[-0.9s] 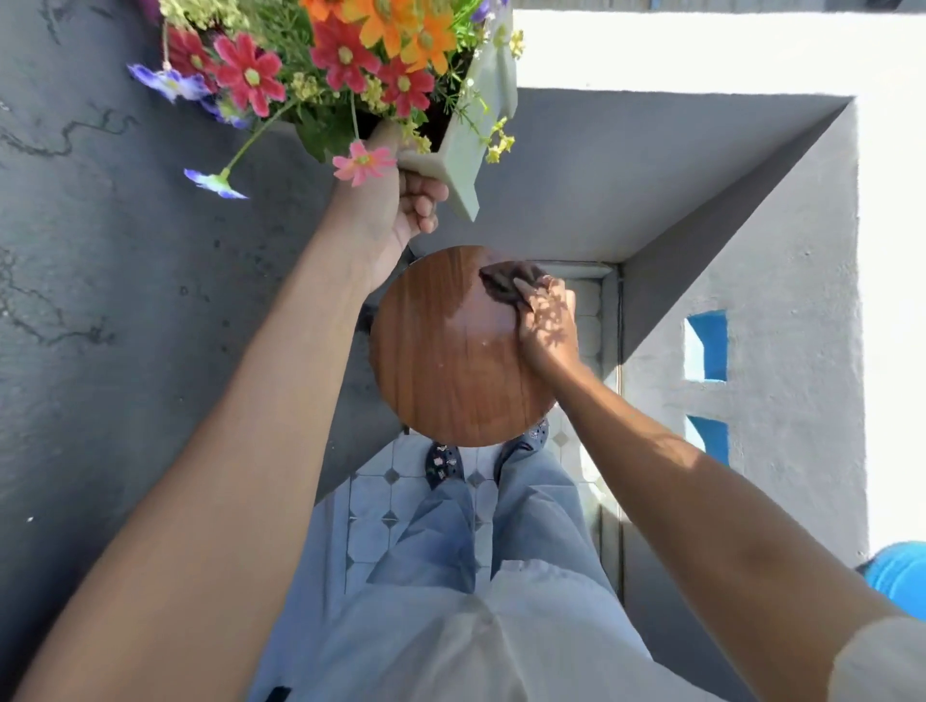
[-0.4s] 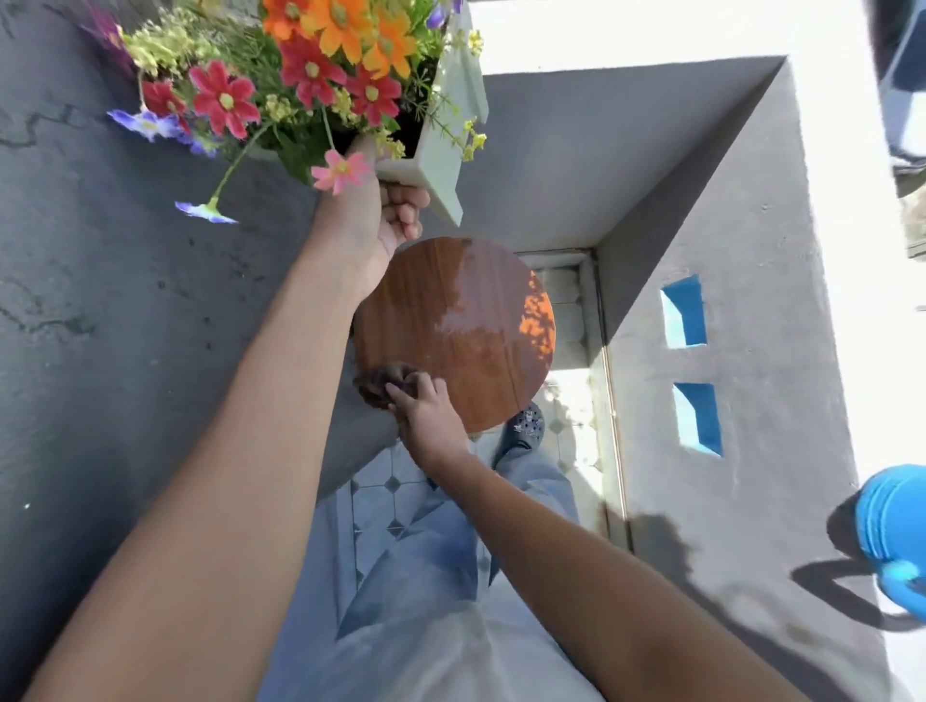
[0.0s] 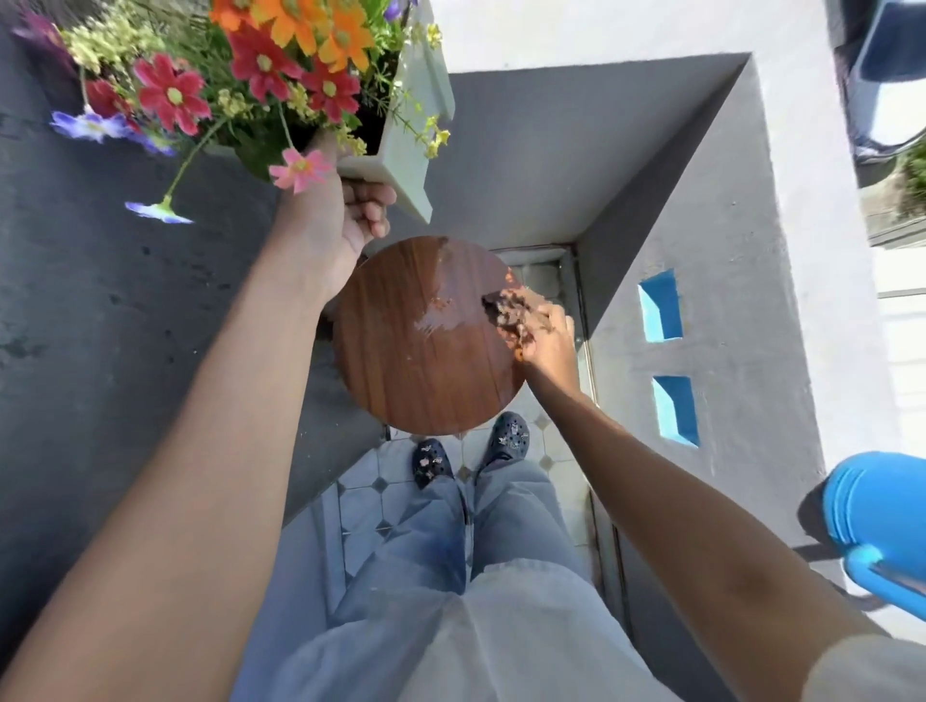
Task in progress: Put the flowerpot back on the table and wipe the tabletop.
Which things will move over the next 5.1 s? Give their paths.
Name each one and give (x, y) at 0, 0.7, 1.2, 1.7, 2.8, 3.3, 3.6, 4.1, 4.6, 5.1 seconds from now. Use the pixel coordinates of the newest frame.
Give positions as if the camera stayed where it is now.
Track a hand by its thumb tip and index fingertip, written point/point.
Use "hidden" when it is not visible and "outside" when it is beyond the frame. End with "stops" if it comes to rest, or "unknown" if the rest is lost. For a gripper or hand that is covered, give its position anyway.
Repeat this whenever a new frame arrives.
white flowerpot with colorful flowers: (321, 80) (316, 86) (316, 84) (322, 86) (322, 99) (331, 103) (335, 106) (340, 111) (372, 149) (394, 217)
brown rag: (511, 314) (512, 332) (446, 321) (379, 381) (492, 269) (440, 347) (427, 340) (405, 329) (473, 368) (504, 410)
left hand: (339, 148)/(375, 164) (337, 154)/(369, 168) (333, 155)/(365, 170) (333, 154)/(370, 168) (327, 161)/(360, 176) (319, 159)/(359, 175) (319, 156)/(363, 176) (332, 167)/(370, 186) (379, 225)/(409, 244) (455, 351)/(484, 386)
right hand: (523, 329)/(514, 306) (527, 348)/(525, 334) (438, 380)/(423, 360) (391, 398)/(388, 366) (495, 282)/(509, 284) (453, 349)/(446, 322) unknown

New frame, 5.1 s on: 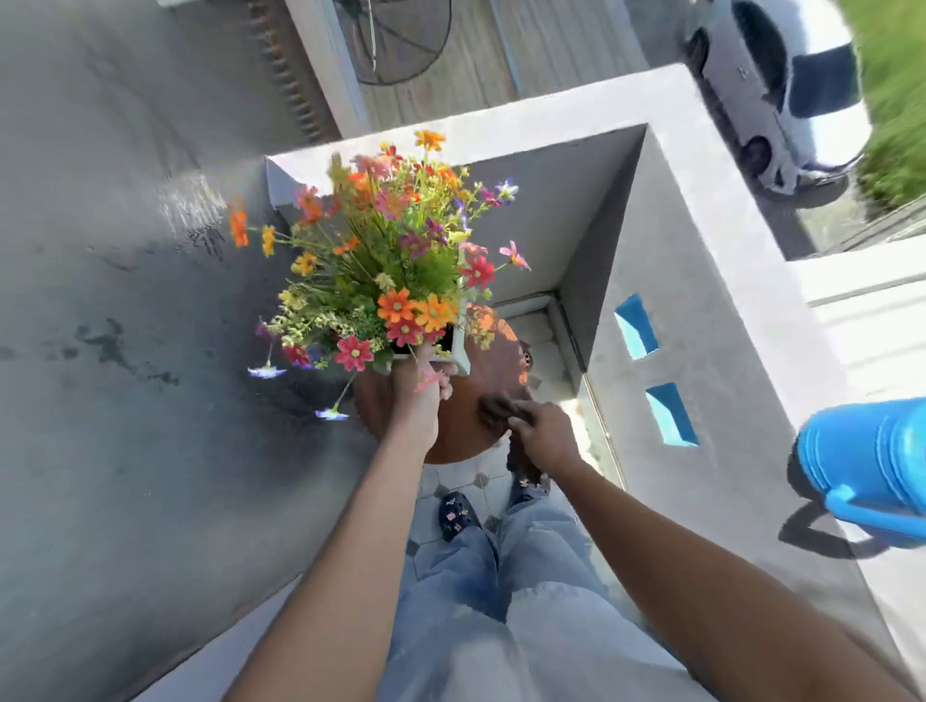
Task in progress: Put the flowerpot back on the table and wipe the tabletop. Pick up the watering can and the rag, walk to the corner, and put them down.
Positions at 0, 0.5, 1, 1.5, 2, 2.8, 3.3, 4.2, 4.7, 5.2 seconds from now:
white flowerpot with colorful flowers: (394, 282) (419, 326) (419, 337) (384, 333) (384, 333) (384, 333) (384, 333) hidden hidden hidden
brown rag: (508, 424) (567, 437) (666, 460) outside outside (912, 487) (616, 425) (569, 428) (549, 422) (540, 407)
blue watering can: (872, 463) (872, 463) (872, 463) (872, 463) (893, 440) (712, 407) (567, 393) (552, 411) stops
left hand: (453, 364)/(476, 377) (463, 393)/(478, 399) (491, 393)/(520, 401) (924, 373)/outside outside (762, 382)/(774, 430) (580, 397)/(574, 399) (545, 396)/(548, 410) (536, 414)/(536, 409) (536, 423)/(526, 406)
right hand: (514, 422)/(508, 408) (571, 428)/(574, 414) (656, 457)/(660, 443) outside outside outside (625, 428)/(625, 411) (583, 440)/(576, 422) unknown

